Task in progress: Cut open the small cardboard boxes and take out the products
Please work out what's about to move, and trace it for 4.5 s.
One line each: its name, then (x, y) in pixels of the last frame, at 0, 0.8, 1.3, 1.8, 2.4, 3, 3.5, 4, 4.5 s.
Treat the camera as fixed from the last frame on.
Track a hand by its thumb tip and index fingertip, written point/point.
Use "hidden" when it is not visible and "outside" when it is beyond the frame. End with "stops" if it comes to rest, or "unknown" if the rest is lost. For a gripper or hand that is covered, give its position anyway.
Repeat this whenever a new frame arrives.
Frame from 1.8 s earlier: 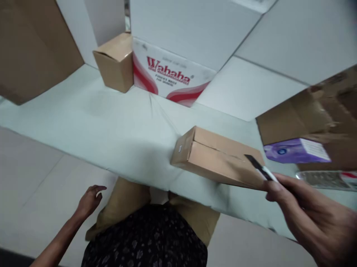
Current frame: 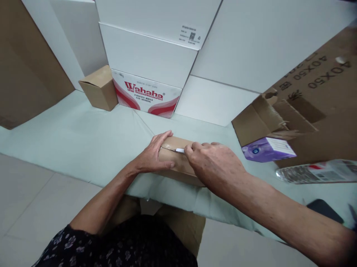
white utility knife: (180, 151) (197, 156) (228, 163) (246, 172) (253, 175) (242, 177) (287, 216) stops
small brown cardboard box: (181, 162) (186, 162) (189, 162) (188, 163) (187, 163) (191, 164) (189, 168) (191, 170) (191, 163)
left hand: (177, 167)/(173, 131) (175, 167)/(175, 137) (173, 165)/(174, 138) (172, 164)/(173, 138) (170, 163)/(172, 138) (161, 162)/(155, 155) (162, 174)/(159, 175) (160, 172)/(158, 176) (160, 172)/(158, 175)
right hand: (201, 158)/(193, 158) (218, 160)/(210, 166) (250, 163)/(241, 171) (254, 164)/(257, 176) (253, 178)/(244, 176) (239, 179)/(238, 176) (227, 195)/(217, 188) (218, 171)/(209, 164) (202, 152)/(202, 137)

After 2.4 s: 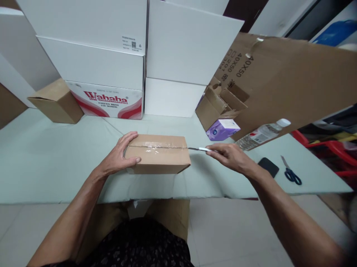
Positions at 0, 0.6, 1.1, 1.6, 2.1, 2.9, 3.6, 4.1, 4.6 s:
white utility knife: (203, 149) (205, 155) (212, 168) stops
small brown cardboard box: (157, 154) (160, 154) (158, 158) (159, 159) (160, 153) (162, 153) (161, 153) (161, 153) (165, 176)
yellow snack box: hidden hidden (159, 154) (159, 154) (159, 154) (159, 154) (159, 154) (159, 153) (172, 151)
left hand: (140, 157)/(139, 135) (130, 158)/(125, 153) (132, 169)/(129, 170) (130, 167)/(129, 171) (130, 167)/(129, 171) (145, 158)/(149, 162) (138, 161)/(128, 140) (139, 162)/(129, 139) (128, 152)/(121, 133)
right hand: (207, 152)/(204, 153) (205, 158)/(205, 156) (189, 171)/(179, 167) (178, 153)/(173, 150) (168, 141)/(167, 129) (178, 145)/(176, 138) (193, 146)/(191, 140) (173, 155)/(171, 149) (195, 122)/(190, 126)

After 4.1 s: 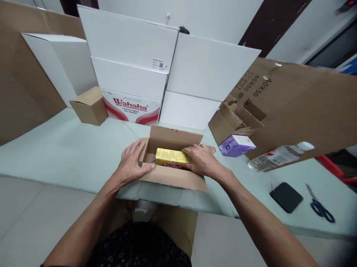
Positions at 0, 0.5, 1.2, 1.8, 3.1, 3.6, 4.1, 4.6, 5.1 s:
small brown cardboard box: (173, 159) (180, 177) (180, 177) (180, 177) (180, 177) (183, 162) (274, 173) (277, 187) (269, 173)
yellow snack box: (173, 158) (193, 153) (205, 154) (206, 151) (171, 139) (159, 134) (155, 137) (179, 152) (185, 153)
left hand: (153, 164)/(146, 143) (150, 151)/(144, 135) (166, 146)/(162, 133) (163, 153)/(158, 135) (140, 140)/(143, 128) (132, 139)/(132, 125) (138, 143)/(137, 131) (161, 154)/(156, 140) (167, 155)/(160, 141)
right hand: (184, 163)/(182, 157) (211, 133)/(205, 137) (208, 173)/(222, 150) (208, 171)/(224, 151) (219, 183)/(216, 175) (200, 178)/(194, 170) (292, 212)/(288, 209) (284, 211)/(285, 214) (272, 192)/(272, 195)

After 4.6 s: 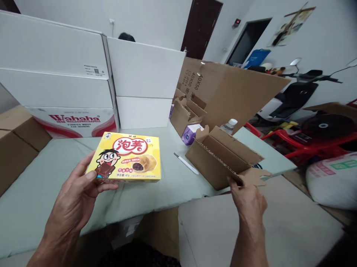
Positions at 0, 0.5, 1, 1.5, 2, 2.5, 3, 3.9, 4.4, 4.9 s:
small brown cardboard box: (224, 158) (218, 148) (207, 134) (197, 126) (194, 124) stops
yellow snack box: (126, 157) (134, 158) (143, 159) (149, 162) (181, 181) (211, 138) (210, 141) (198, 138) (179, 141) (179, 141)
small brown cardboard box: (12, 157) (12, 157) (12, 157) (12, 157) (12, 157) (12, 157) (12, 157) (12, 157) (12, 157) outside
left hand: (102, 168)/(101, 151) (114, 165)/(111, 150) (125, 163)/(120, 152) (131, 165)/(126, 153) (156, 192)/(154, 168) (139, 187)/(137, 178) (137, 185)/(137, 181) (124, 189)/(125, 184) (25, 180)/(8, 172) outside
right hand: (230, 176)/(232, 177) (221, 163)/(222, 166) (206, 146)/(206, 147) (192, 144)/(199, 133) (183, 179)/(174, 162) (217, 146)/(215, 143) (197, 159)/(212, 149) (193, 152)/(200, 154) unknown

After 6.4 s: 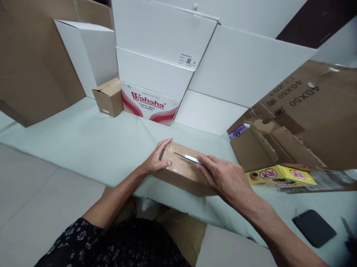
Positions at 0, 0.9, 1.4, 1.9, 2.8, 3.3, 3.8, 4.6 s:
white utility knife: (191, 158) (188, 159) (204, 165) (245, 181) (254, 206) stops
small brown cardboard box: (187, 170) (184, 168) (190, 170) (192, 171) (198, 174) (192, 167) (194, 169) (194, 172)
left hand: (172, 164)/(173, 139) (168, 163)/(170, 141) (166, 162)/(171, 142) (166, 161)/(170, 142) (166, 168)/(165, 161) (163, 168)/(164, 167) (163, 168)/(164, 168) (182, 173)/(185, 175)
right hand: (197, 163)/(198, 166) (204, 164)/(199, 166) (222, 168)/(215, 172) (255, 184)/(255, 189) (233, 192)/(232, 181) (218, 188)/(210, 176) (227, 176)/(222, 170) (190, 179)/(191, 166)

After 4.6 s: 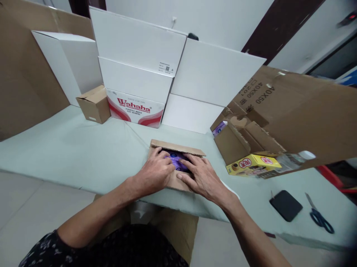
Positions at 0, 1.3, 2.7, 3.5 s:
small brown cardboard box: (177, 166) (178, 165) (184, 171) (184, 171)
purple tissue pack: (177, 161) (177, 161) (177, 163) (198, 151)
left hand: (169, 170)/(172, 172) (149, 163)/(144, 147) (170, 164)/(167, 153) (173, 154)/(169, 133)
right hand: (177, 175)/(178, 163) (211, 165)/(207, 158) (184, 167)/(185, 158) (207, 158)/(214, 135)

